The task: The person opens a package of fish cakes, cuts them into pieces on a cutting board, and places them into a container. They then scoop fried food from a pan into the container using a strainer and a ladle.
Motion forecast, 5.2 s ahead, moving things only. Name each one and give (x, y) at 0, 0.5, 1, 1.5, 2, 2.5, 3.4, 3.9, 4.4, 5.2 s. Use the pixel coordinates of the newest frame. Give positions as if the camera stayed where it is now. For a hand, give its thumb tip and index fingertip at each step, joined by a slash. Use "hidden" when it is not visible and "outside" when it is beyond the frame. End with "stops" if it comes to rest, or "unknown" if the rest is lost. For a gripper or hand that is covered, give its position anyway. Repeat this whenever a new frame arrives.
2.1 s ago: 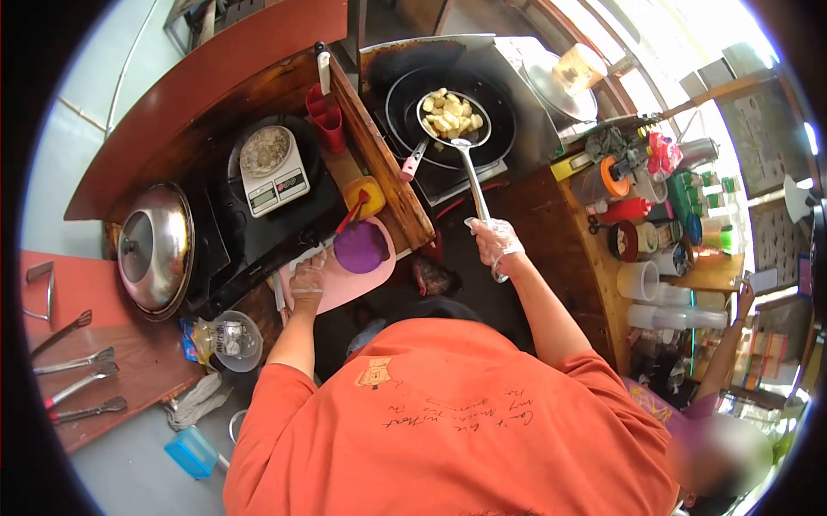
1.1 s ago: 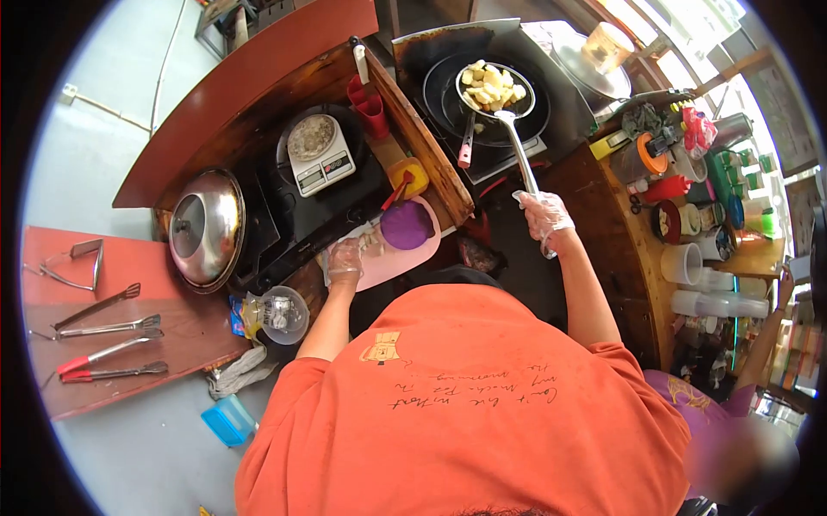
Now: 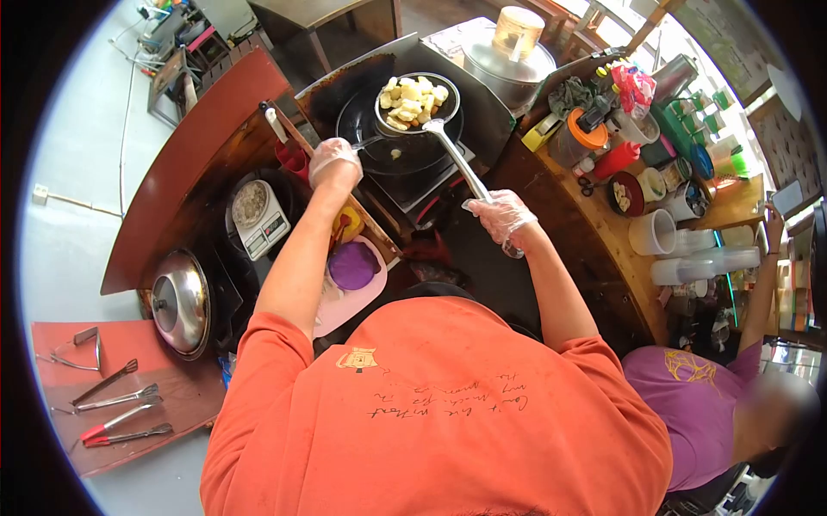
long-handled metal strainer: (419, 106) (422, 109) (430, 109) (430, 120) (412, 125) (404, 118) (386, 119) (378, 122) (384, 119) (379, 123)
metal spatula with pink handle: (367, 142) (363, 163) (375, 164) (323, 133) (355, 120) (337, 155) stops
pile of fried yellow pieces: (412, 102) (416, 105) (424, 105) (424, 116) (407, 123) (398, 114) (377, 116) (371, 119) (376, 116) (371, 121)
single fried yellow piece: (395, 154) (413, 163) (424, 147) (363, 112) hidden hidden hidden hidden hidden hidden
left hand: (351, 148)/(343, 153) (328, 173)/(324, 167) (340, 179)/(337, 179) (294, 154)/(289, 151) (325, 151)/(319, 140) (320, 160)/(316, 166) (323, 315)/(296, 305) (326, 291)/(310, 281) (314, 304)/(302, 290) (242, 344)/(238, 343)
right hand: (469, 202)/(480, 210) (472, 205)/(483, 214) (477, 207)/(490, 216) (474, 212)/(485, 222) (452, 204)/(463, 213) (455, 206)/(469, 212) (451, 198)/(460, 209) (450, 207)/(457, 216) (458, 197)/(464, 207) (444, 199)/(450, 209)

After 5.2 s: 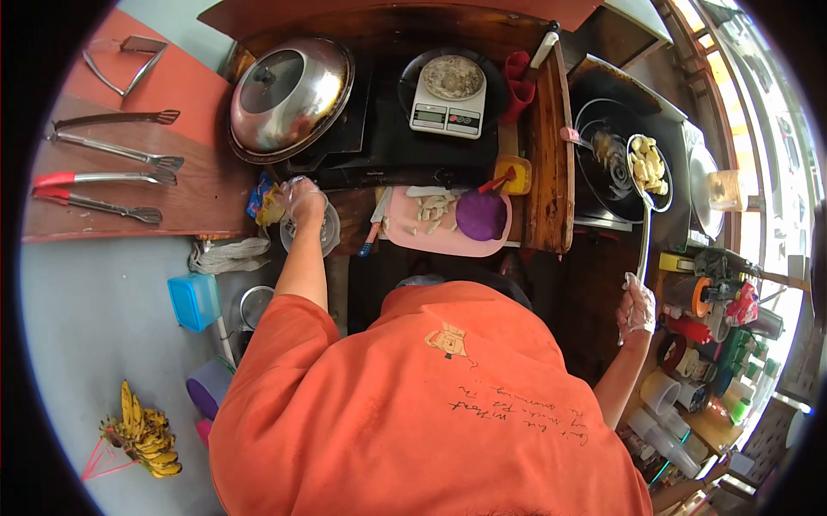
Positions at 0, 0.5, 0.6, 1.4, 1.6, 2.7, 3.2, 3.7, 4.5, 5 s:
long-handled metal strainer: (650, 174) (657, 173) (657, 173) (666, 180) (668, 181) (700, 208) (701, 216) (660, 181) (658, 180) (665, 185)
pile of fried yellow pieces: (647, 165) (655, 164) (656, 165) (665, 171) (668, 172) (700, 203) (702, 210) (659, 173) (656, 172) (663, 179)
handful of pale fish cake slices: (434, 209) (434, 209) (434, 209) (427, 204) (418, 201) (604, 157) (607, 174) stops
left hand: (309, 185)/(304, 180) (427, 234)/(417, 200) (445, 229)/(437, 195) (438, 207)/(439, 194) (429, 200)/(425, 185) (628, 174)/(628, 166) (624, 179)/(621, 161) (401, 182)/(395, 177) (416, 211)/(414, 205) (452, 210)/(463, 192)
right hand: (634, 273)/(629, 281) (641, 271)/(636, 282) (642, 274)/(637, 284) (652, 279)/(646, 289) (654, 277)/(648, 289) (662, 295)/(658, 305) (665, 300)/(660, 309) (644, 275)/(640, 286) (642, 275)/(637, 285) (647, 283)/(641, 295)

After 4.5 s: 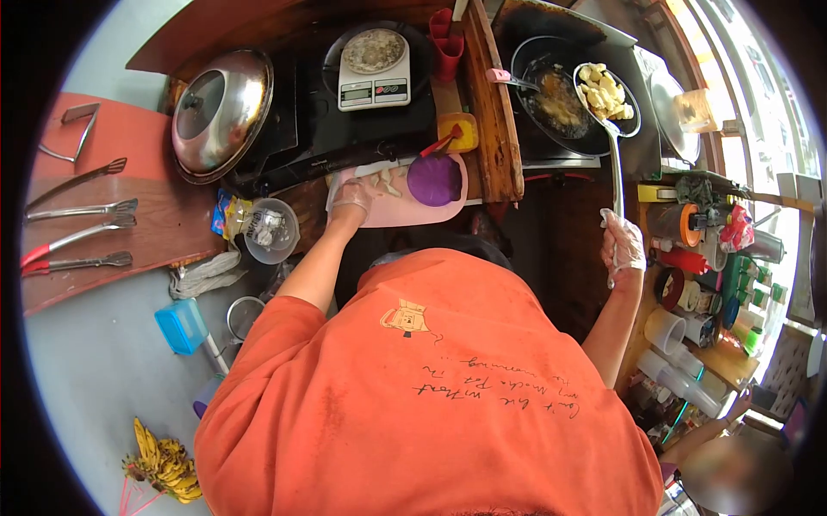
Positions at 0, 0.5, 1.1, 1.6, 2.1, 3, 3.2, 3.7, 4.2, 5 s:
long-handled metal strainer: (607, 102) (616, 106) (616, 106) (616, 103) (609, 102) (643, 119) (651, 126) (628, 122) (603, 101) (618, 109)
pile of fried yellow pieces: (603, 94) (612, 100) (613, 98) (613, 95) (606, 94) (641, 112) (649, 120) (626, 114) (599, 93) (615, 100)
handful of pale fish cake slices: (384, 182) (395, 173) (400, 176) (389, 178) (385, 182) (544, 100) (562, 109) (586, 121) hidden hidden
few pale fish cake scraps: hidden hidden hidden hidden hidden (396, 199) (396, 199) (396, 199) (396, 199) (396, 177)
left hand: (364, 189)/(363, 184) (401, 180)/(408, 159) (410, 180)/(414, 165) (396, 179)/(399, 174) (394, 183)/(393, 177) (529, 106)/(534, 104) (552, 118)/(552, 111) (500, 91)/(511, 80) (388, 208)/(380, 179) (409, 182)/(408, 175)
right hand: (610, 208)/(608, 220) (618, 216)/(615, 230) (618, 216)/(615, 229) (615, 210)/(613, 224) (608, 206)/(608, 220) (624, 221)/(622, 233) (628, 225)/(626, 237) (619, 221)/(619, 233) (608, 209)/(606, 223) (613, 215)/(610, 229)

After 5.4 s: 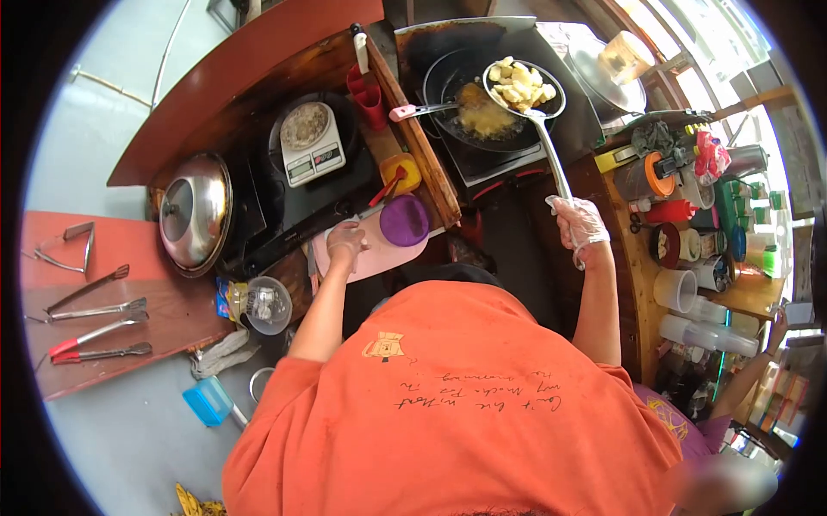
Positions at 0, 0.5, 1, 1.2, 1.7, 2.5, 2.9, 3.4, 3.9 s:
long-handled metal strainer: (525, 92) (537, 96) (546, 99) (537, 92) (498, 95) (487, 97) (481, 101) (474, 108) (455, 131)
pile of fried yellow pieces: (519, 85) (533, 92) (541, 93) (532, 86) (495, 91) (483, 94) (475, 99) (469, 107) (449, 129)
few pale fish cake scraps: (349, 232) (449, 131) hidden hidden hidden hidden hidden hidden hidden
left hand: (364, 228)/(360, 223) (454, 136)/(456, 128) (477, 145)/(468, 128) (450, 186)/(441, 174) (359, 282)/(355, 271) (305, 396)/(289, 410) (272, 484)/(272, 464) (278, 466)/(275, 464) (276, 479)/(270, 474)
right hand: (555, 195)/(558, 209) (563, 202)/(567, 215) (564, 207)/(567, 219) (547, 211)/(557, 221) (497, 186)/(507, 194) (502, 172)/(506, 179) (504, 173)/(509, 179) (506, 160)/(512, 179) (485, 112)/(508, 99)

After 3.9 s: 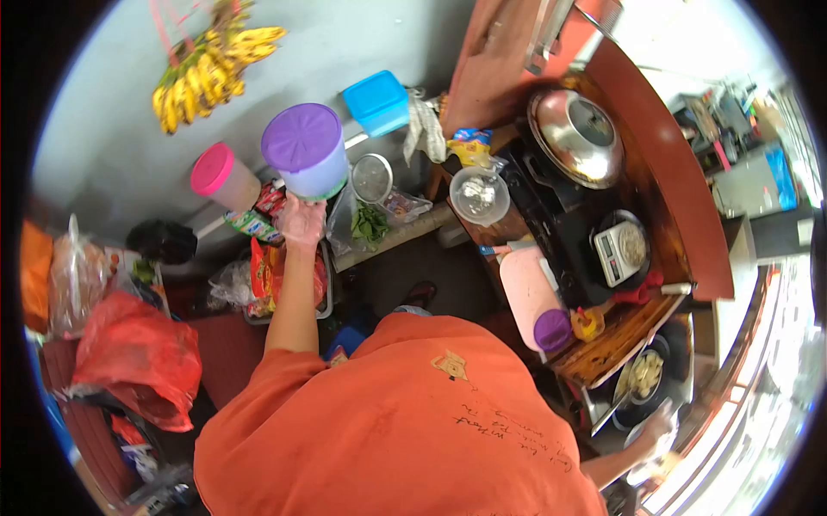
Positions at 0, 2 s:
long-handled metal strainer: (645, 377) (655, 408)
pile of fried yellow pieces: (646, 373) (658, 407)
translucent round plastic container: (311, 163) (527, 479)
round purple container lid: (301, 137) (573, 328)
left hand: (287, 192)/(293, 183) (615, 428)/(601, 427)
right hand: (661, 396)/(664, 405) (520, 502)/(518, 486)

